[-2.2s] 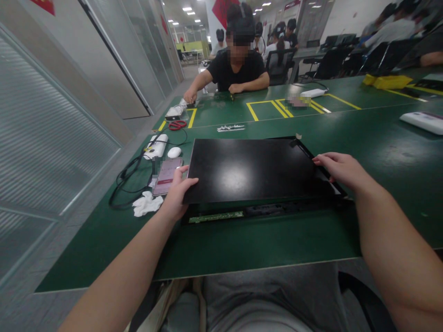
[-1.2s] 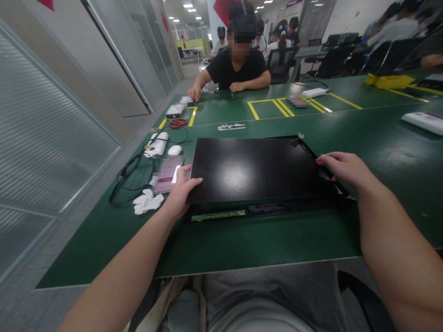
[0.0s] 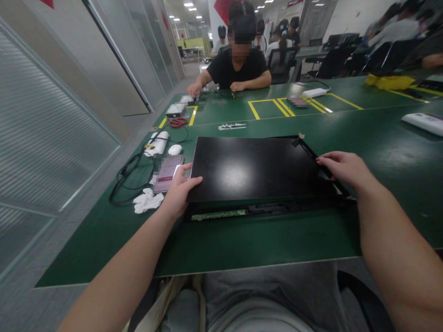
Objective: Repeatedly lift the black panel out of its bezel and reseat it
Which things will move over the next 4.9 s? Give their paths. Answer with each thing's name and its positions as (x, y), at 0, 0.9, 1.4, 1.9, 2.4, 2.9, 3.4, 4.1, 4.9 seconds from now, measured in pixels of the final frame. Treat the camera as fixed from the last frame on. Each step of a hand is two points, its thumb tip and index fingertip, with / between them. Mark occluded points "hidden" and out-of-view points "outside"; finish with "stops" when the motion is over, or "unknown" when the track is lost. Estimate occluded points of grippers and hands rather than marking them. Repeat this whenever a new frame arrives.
left hand: (205, 180)/(194, 167) (204, 180)/(194, 167) (205, 181)/(195, 167) (205, 181)/(195, 167) (203, 183)/(198, 172) (206, 188)/(200, 178) (205, 188)/(200, 179) (205, 189)/(200, 179) (208, 190)/(205, 176)

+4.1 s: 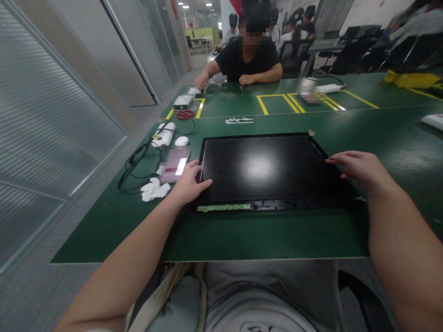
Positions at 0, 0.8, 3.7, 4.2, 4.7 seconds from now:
left hand: (210, 181)/(205, 172) (213, 183)/(211, 169) (228, 219)/(235, 188) (221, 189)/(222, 171) (211, 200)/(212, 174)

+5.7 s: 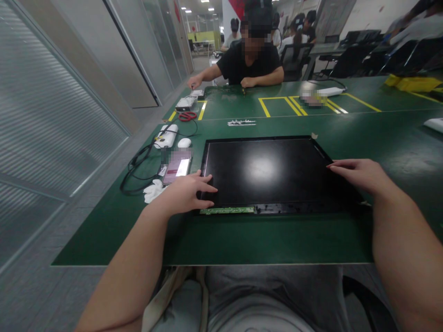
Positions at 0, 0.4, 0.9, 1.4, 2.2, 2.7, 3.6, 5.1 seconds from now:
flat black display panel: (269, 170) (269, 170) (270, 170) (267, 168) (266, 165) (266, 168) (265, 166) (276, 146)
left hand: (211, 204)/(217, 193) (211, 204)/(217, 188) (200, 185)/(208, 172) (199, 179)/(209, 166) (211, 172)/(201, 159) (213, 178)/(211, 166) (214, 170)/(207, 159) (208, 167)/(197, 146)
right hand: (330, 167)/(329, 169) (330, 168)/(328, 167) (330, 166)/(327, 166) (329, 167)/(326, 167) (327, 169)/(324, 168) (326, 170)/(324, 168) (325, 168)/(321, 166) (358, 142)/(336, 142)

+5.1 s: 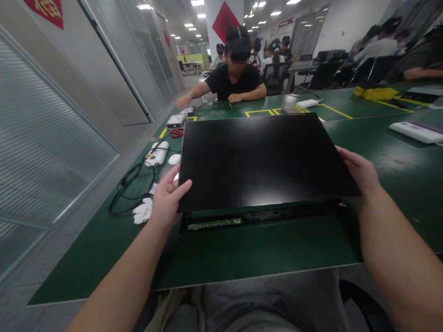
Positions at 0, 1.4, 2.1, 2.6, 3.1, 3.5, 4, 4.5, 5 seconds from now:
flat black display panel: (260, 158) hidden hidden (333, 147) (337, 146) (337, 147) (340, 145) (343, 142) (298, 142)
left hand: (197, 182)/(186, 162) (220, 215)/(223, 200) (223, 233)/(230, 210) (223, 229)/(230, 217) (223, 229)/(230, 218) (224, 228)/(231, 217) (223, 228)/(231, 216) (222, 213)/(225, 205) (177, 172)/(186, 169)

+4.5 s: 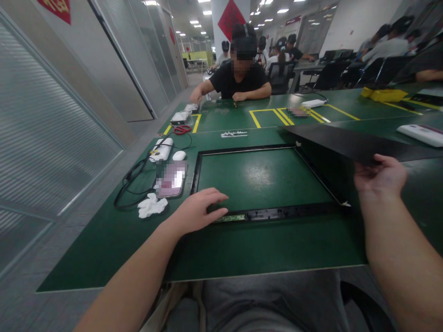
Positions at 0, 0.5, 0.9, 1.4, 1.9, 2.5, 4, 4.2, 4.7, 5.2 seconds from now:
flat black display panel: (350, 143) (303, 142) (277, 162) (250, 165) (254, 170) (255, 171) (255, 171) (256, 171) (256, 173) (256, 175)
left hand: (225, 210)/(229, 203) (181, 168)/(190, 166) (189, 172)/(198, 168) (185, 175)/(186, 158) (192, 180)/(192, 163) (193, 179)/(192, 165) (193, 176)/(191, 165) (194, 176)/(192, 166) (196, 181)/(194, 167) (197, 184)/(195, 170)
right hand: (371, 158)/(381, 153) (376, 154)/(376, 148) (355, 152)/(341, 145) (333, 166)/(327, 156) (328, 166)/(328, 160) (328, 167)/(326, 163) (325, 167)/(323, 165) (324, 167)/(323, 165) (324, 169)/(320, 168) (317, 172)/(316, 172)

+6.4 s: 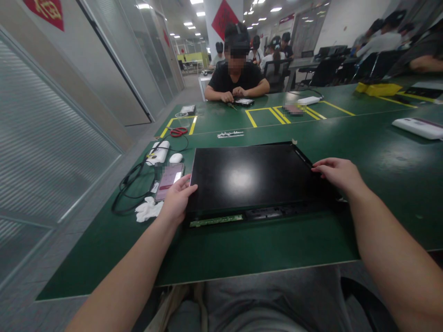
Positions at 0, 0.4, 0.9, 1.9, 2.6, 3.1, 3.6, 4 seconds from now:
right hand: (315, 170)/(313, 169) (317, 169)/(313, 168) (315, 169)/(314, 169) (320, 168)/(316, 167) (316, 177)/(307, 169) (320, 179)/(308, 170) stops

